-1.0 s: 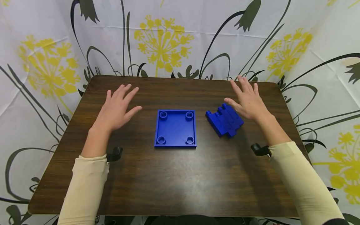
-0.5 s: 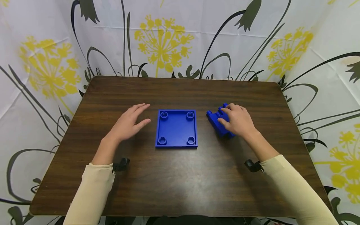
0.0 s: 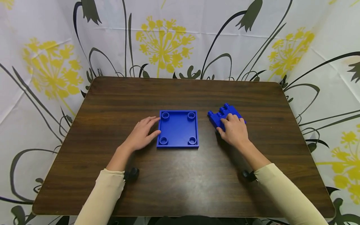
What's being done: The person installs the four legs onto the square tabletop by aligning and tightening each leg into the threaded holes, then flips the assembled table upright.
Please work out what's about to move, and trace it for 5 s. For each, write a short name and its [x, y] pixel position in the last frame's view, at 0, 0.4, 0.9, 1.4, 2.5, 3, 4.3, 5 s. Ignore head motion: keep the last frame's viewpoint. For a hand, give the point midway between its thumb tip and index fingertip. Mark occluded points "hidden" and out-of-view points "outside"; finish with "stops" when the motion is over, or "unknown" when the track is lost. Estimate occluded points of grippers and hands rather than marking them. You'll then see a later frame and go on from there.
blue square table leg: [215, 122] [216, 123] [213, 124] [214, 124] [174, 104] [167, 108] [164, 108] [164, 109]
right hand: [211, 124] [210, 125] [208, 129] [208, 125] [169, 101] [159, 102] [155, 103] [155, 104]

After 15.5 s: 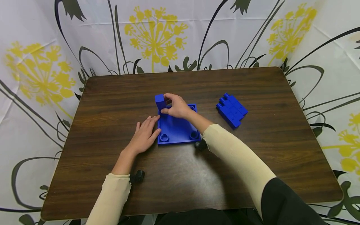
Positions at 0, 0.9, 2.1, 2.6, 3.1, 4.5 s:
right hand: [155, 106] [156, 104] [163, 105] [206, 111] [225, 122] [223, 123]

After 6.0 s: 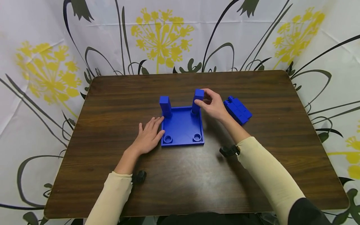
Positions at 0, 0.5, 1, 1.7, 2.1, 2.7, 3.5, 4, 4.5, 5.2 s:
right hand: [189, 97] [188, 99] [185, 100] stops

